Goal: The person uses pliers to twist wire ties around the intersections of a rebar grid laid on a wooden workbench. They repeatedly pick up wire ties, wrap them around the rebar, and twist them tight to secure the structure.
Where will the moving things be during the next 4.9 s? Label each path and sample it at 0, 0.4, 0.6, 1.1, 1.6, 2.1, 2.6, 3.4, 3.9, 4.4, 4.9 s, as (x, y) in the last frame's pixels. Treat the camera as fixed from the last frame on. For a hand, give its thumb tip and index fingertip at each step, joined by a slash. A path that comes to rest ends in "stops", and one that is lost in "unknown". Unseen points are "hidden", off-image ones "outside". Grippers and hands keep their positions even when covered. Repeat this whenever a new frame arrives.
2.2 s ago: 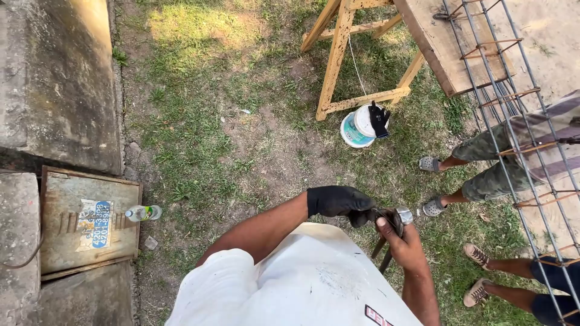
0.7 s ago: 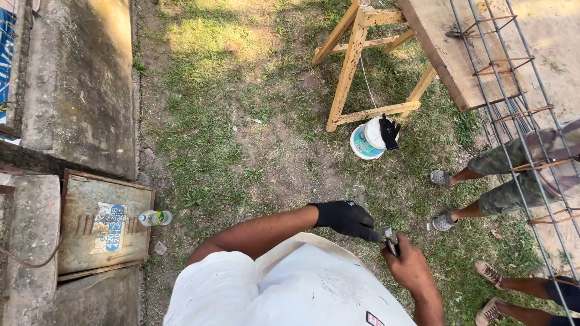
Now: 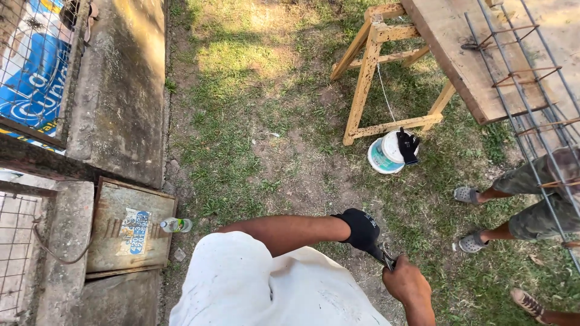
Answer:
long-handled steel pliers: (388, 261) (388, 274) (375, 281) (370, 322) outside outside (426, 262) (437, 282) (444, 314) outside outside
coil of thin tie wire: (379, 253) (380, 263) (381, 271) (382, 290) (384, 312) (409, 308) (423, 306) (450, 302) outside outside outside
left hand: (385, 260)/(362, 242) (384, 272)/(369, 264) (347, 269)/(363, 278) (344, 294)/(344, 301) (383, 307)/(378, 304) (382, 325)/(374, 317) outside/(385, 324) (432, 263)/(439, 255) (433, 284)/(434, 271) (380, 310)/(383, 295) outside/(324, 319)
right hand: (389, 269)/(396, 272) (390, 284)/(398, 284) (379, 296)/(384, 292) outside/(372, 320) outside/(399, 325) (427, 314)/(429, 304) (406, 250)/(407, 239) (432, 273)/(427, 264) (431, 304)/(428, 289) outside/(378, 316) outside

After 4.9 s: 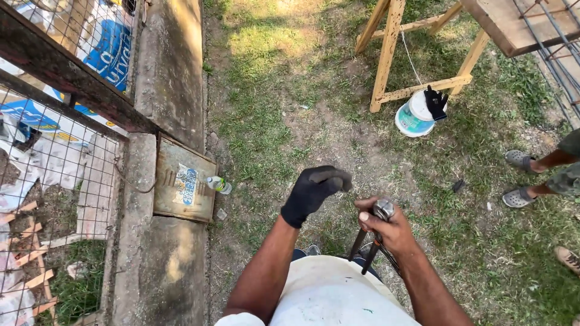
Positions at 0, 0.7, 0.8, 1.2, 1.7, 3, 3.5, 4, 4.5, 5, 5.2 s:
long-handled steel pliers: (373, 233) (441, 218) (450, 217) (471, 207) (453, 205) (429, 170) (432, 170) (429, 176) (430, 177) (444, 167) (458, 169)
coil of thin tie wire: (389, 256) (461, 243) (470, 241) (451, 218) (432, 194) (407, 162) (409, 163) (408, 168) (406, 160) (428, 150) (448, 149)
left hand: (345, 182)/(351, 179) (420, 163)/(424, 159) (432, 159)/(434, 154) (447, 159)/(449, 163) (436, 171)/(428, 196) (408, 144)/(403, 166) (410, 145)/(405, 166) (406, 151)/(403, 172) (401, 150)/(405, 162) (434, 134)/(439, 140) (456, 134)/(459, 144)
right hand: (363, 218)/(355, 208) (429, 208)/(423, 195) (437, 207)/(430, 194) (452, 201)/(447, 189) (438, 204)/(429, 196) (413, 170)/(408, 161) (415, 170)/(410, 161) (413, 176)/(408, 167) (418, 173)/(417, 165) (430, 158)/(433, 152) (450, 157)/(454, 154)

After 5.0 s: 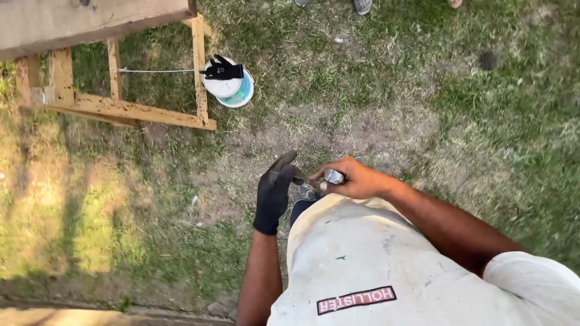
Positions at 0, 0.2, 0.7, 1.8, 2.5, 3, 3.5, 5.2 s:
long-handled steel pliers: (333, 177) (339, 166) (326, 84) (290, 30) (277, 41) (210, 53) (228, 49) (275, 9)
coil of thin tie wire: (306, 182) (311, 161) (305, 74) (279, 40) (292, 74) (209, 76) (218, 73) (262, 37)
left hand: (288, 167)/(293, 154) (294, 146)/(303, 136) (288, 51)/(300, 52) (277, 27)/(288, 28) (240, 14)/(252, 16) outside outside unknown
right hand: (320, 191)/(312, 181) (324, 170)/(320, 162) (318, 90)/(310, 74) (278, 41)/(267, 21) (262, 45)/(253, 33) (203, 37)/(204, 29) (226, 25)/(229, 14) outside

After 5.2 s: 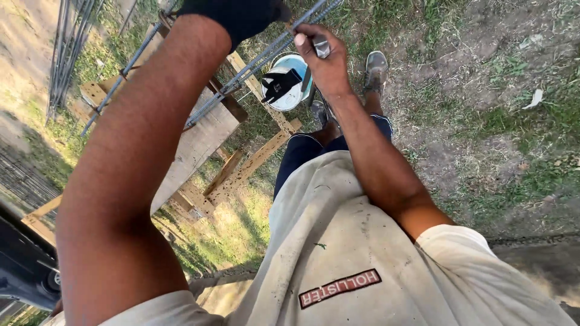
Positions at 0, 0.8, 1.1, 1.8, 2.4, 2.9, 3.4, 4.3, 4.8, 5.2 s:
long-handled steel pliers: (321, 68) (313, 78) (335, 73) (337, 81) (325, 74) (331, 73) (332, 76) (362, 84) (359, 45) (389, 69)
coil of thin tie wire: (326, 113) (315, 116) (323, 126) (345, 107) (338, 116) (339, 119) (329, 111) (300, 118) (291, 133) (289, 121)
right hand: (296, 45)/(299, 30) (301, 43)/(304, 37) (310, 28)/(317, 30) (310, 31)/(319, 27) (294, 41)/(303, 35) (302, 55)/(304, 37) (311, 62)/(313, 39) (333, 64)/(339, 53) (312, 41)/(330, 23) (376, 105)/(381, 76)

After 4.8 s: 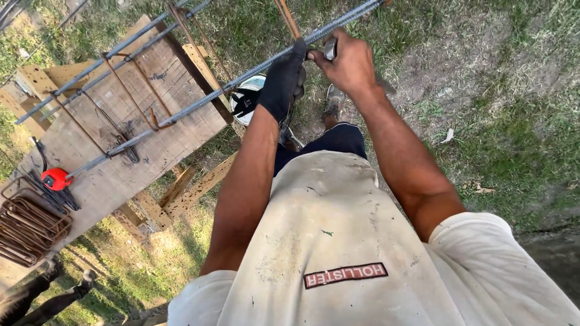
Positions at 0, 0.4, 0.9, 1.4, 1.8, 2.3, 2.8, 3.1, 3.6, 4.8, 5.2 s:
long-handled steel pliers: (349, 63) (374, 85) (339, 106) (329, 96) (326, 91) (320, 104) (331, 99) (340, 100) (340, 91) (359, 84) (355, 89)
coil of thin tie wire: (290, 131) (289, 120) (286, 112) (286, 109) (292, 106) hidden hidden hidden hidden hidden hidden
left hand: (303, 37)/(309, 68) (301, 34)/(320, 55) (305, 37)/(320, 62) (304, 37)/(314, 64) (306, 37)/(319, 66) (333, 76)/(337, 88) (337, 74)/(342, 86) (342, 70)/(347, 86) (338, 80)/(349, 74) (324, 53)/(335, 36) (333, 50)/(334, 63)
right hand: (310, 53)/(326, 41) (362, 113)/(366, 90) (338, 123)/(339, 98) (326, 111)/(326, 83) (321, 104)/(320, 90) (326, 110)/(313, 131) (338, 137)/(328, 144) (352, 128)/(343, 137) (341, 137)/(352, 139) (367, 124)/(374, 126) (384, 112)/(361, 131)

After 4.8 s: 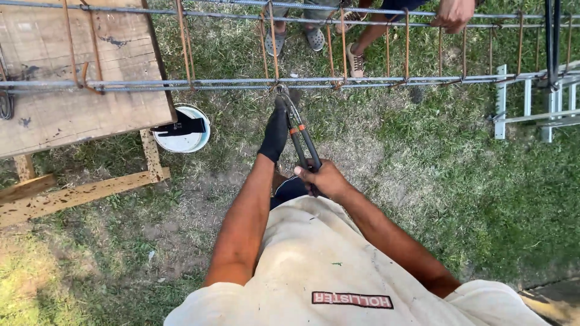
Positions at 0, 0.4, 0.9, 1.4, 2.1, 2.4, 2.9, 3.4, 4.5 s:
long-handled steel pliers: (299, 136) (293, 140) (296, 127) (314, 165) (315, 143) (308, 139) (311, 137) (289, 116) (325, 162)
left hand: (282, 100)/(290, 95) (288, 102)/(285, 113) (296, 95)/(281, 112) (298, 86)/(296, 89) (230, 178)/(233, 177) (223, 267)/(231, 273) (225, 296)/(226, 287) (229, 309)/(231, 296) (229, 244)/(231, 236)
right hand: (296, 170)/(301, 174) (309, 168)/(285, 179) (299, 168)/(310, 140) (302, 154)/(292, 150) (312, 166)/(306, 145) (298, 143)/(294, 130) (293, 137)/(307, 138) (276, 117)/(288, 111) (313, 163)/(310, 155)

